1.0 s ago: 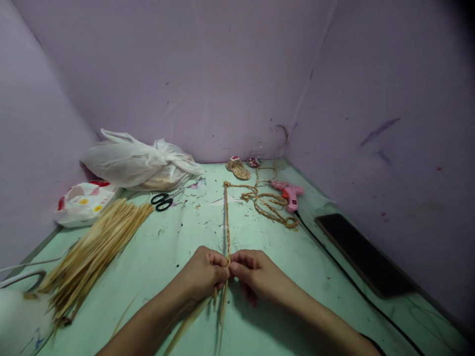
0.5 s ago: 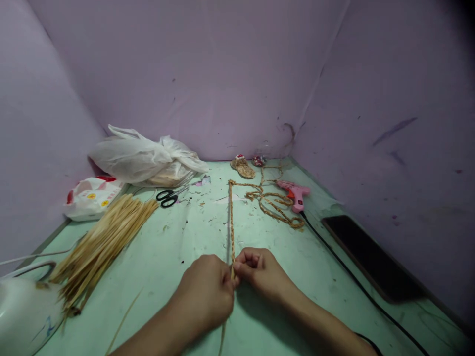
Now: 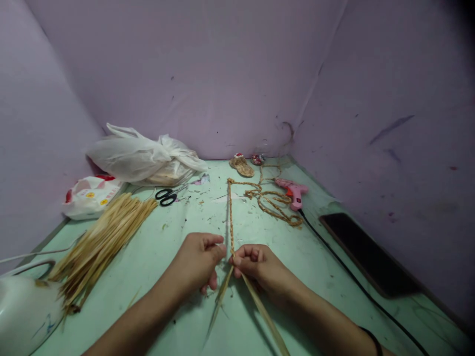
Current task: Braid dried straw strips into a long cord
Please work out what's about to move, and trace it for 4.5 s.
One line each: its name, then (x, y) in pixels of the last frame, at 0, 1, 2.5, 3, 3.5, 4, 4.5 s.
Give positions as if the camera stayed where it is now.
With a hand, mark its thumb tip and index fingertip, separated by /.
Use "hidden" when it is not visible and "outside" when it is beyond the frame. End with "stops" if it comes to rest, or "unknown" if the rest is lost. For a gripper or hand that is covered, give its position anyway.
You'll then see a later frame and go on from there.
dried straw strip: hidden hidden hidden (90, 231) (244, 258) (274, 282) (267, 277)
left hand: (230, 251)/(231, 262) (236, 270)/(237, 276) unknown
right hand: (228, 258)/(237, 270) (263, 242)/(270, 249) (131, 198)/(138, 205) (110, 188)/(114, 191) (210, 192)/(212, 196) (245, 255)/(247, 253) (244, 254)/(245, 258)

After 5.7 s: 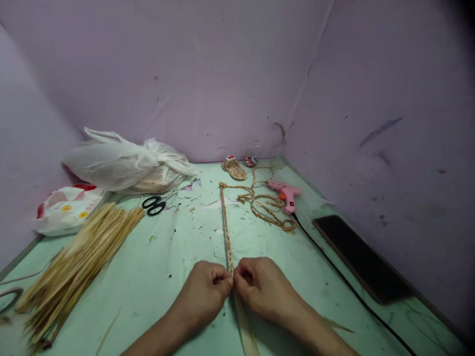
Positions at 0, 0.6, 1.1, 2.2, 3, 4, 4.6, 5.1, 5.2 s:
left hand: (232, 282)/(227, 296) (232, 285)/(224, 295) (229, 283)/(220, 291) (232, 285)/(219, 297) (224, 286)/(220, 299) (228, 279)/(227, 274) (235, 294)/(238, 302) (205, 338)/(196, 332) (202, 347)/(192, 350)
right hand: (239, 278)/(240, 288) (240, 277)/(239, 286) (240, 284)/(235, 291) (232, 280)/(232, 283) (231, 280)/(238, 292) (225, 285)/(229, 294) (234, 288)/(231, 295) (239, 289)/(237, 288) (241, 290)/(238, 289)

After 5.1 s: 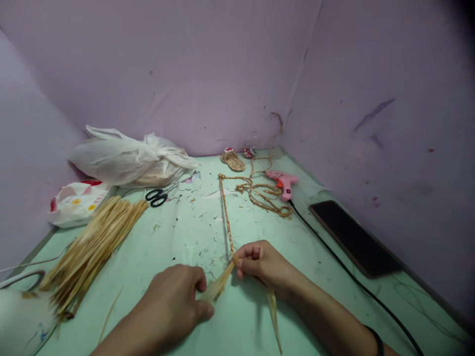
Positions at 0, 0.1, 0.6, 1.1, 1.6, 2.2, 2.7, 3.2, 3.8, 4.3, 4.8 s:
left hand: (206, 307)/(199, 303) (203, 315)/(195, 317) (207, 337)/(194, 339) (204, 338)/(190, 337) (202, 337)/(190, 333) (242, 260)/(240, 265) (231, 268)/(228, 278) (238, 267)/(233, 280) (236, 271)/(229, 278) (226, 284)/(223, 304) (243, 308)/(240, 311)
right hand: (236, 266)/(234, 266) (238, 267)/(235, 267) (238, 269)/(233, 269) (238, 269)/(232, 270) (237, 270)/(232, 271) (234, 264)/(233, 270) (241, 268)/(243, 280) (245, 295)/(231, 282) (229, 268)/(231, 274) (229, 268)/(234, 272) (230, 266)/(237, 271)

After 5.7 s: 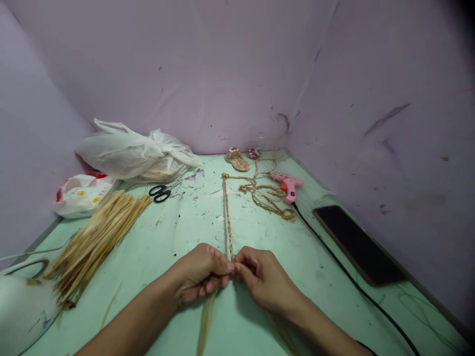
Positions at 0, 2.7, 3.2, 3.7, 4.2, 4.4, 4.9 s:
dried straw strip: hidden (125, 206) (285, 273) (287, 286) (279, 289) (279, 292) (278, 295)
right hand: (236, 265)/(236, 273) (117, 159)/(113, 162) (242, 229)/(240, 220) (247, 260)/(242, 247) (245, 262)/(241, 267) (244, 265)/(240, 271) (244, 269)/(241, 274)

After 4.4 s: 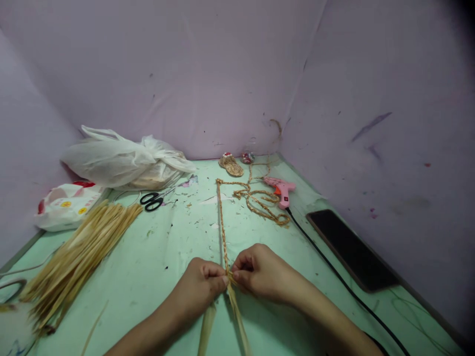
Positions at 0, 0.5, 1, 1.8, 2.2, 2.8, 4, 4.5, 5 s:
dried straw strip: (275, 305) (273, 309) (253, 327) (213, 336) hidden hidden hidden hidden hidden
left hand: (232, 282)/(221, 294) (231, 284)/(222, 292) (232, 280)/(215, 295) (227, 284)/(229, 300) (223, 289)/(221, 295) (219, 288)/(217, 299) (231, 284)/(233, 282) (233, 291)/(228, 294) (219, 306)/(214, 297)
right hand: (238, 277)/(234, 284) (239, 282)/(236, 287) (227, 284)/(232, 287) (222, 284)/(232, 290) (224, 284)/(232, 294) (223, 285)/(231, 286) (227, 283)/(233, 285) (228, 289)/(232, 283) (234, 289)/(236, 282)

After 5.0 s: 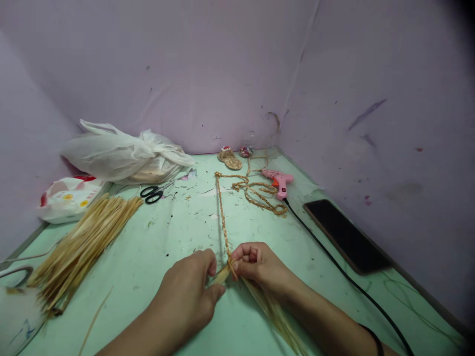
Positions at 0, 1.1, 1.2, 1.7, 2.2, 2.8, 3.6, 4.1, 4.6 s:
braided straw cord: (224, 228) (224, 227) (223, 227) (223, 226) (226, 229) (225, 231) (220, 237) (217, 243) (219, 245)
left hand: (219, 287)/(214, 279) (225, 260)/(224, 260) (232, 259)/(232, 268) (233, 268)/(226, 276) (232, 272)/(231, 281) (233, 276)/(229, 282) (222, 283)/(221, 288) (213, 290)/(212, 302) (246, 317)/(243, 315)
right hand: (232, 270)/(234, 265) (229, 268)/(234, 266) (228, 267)/(233, 266) (229, 273)/(233, 268) (239, 275)/(240, 289) (237, 296)/(234, 294) (225, 279)/(233, 294) (222, 283)/(228, 288) (222, 284)/(229, 283)

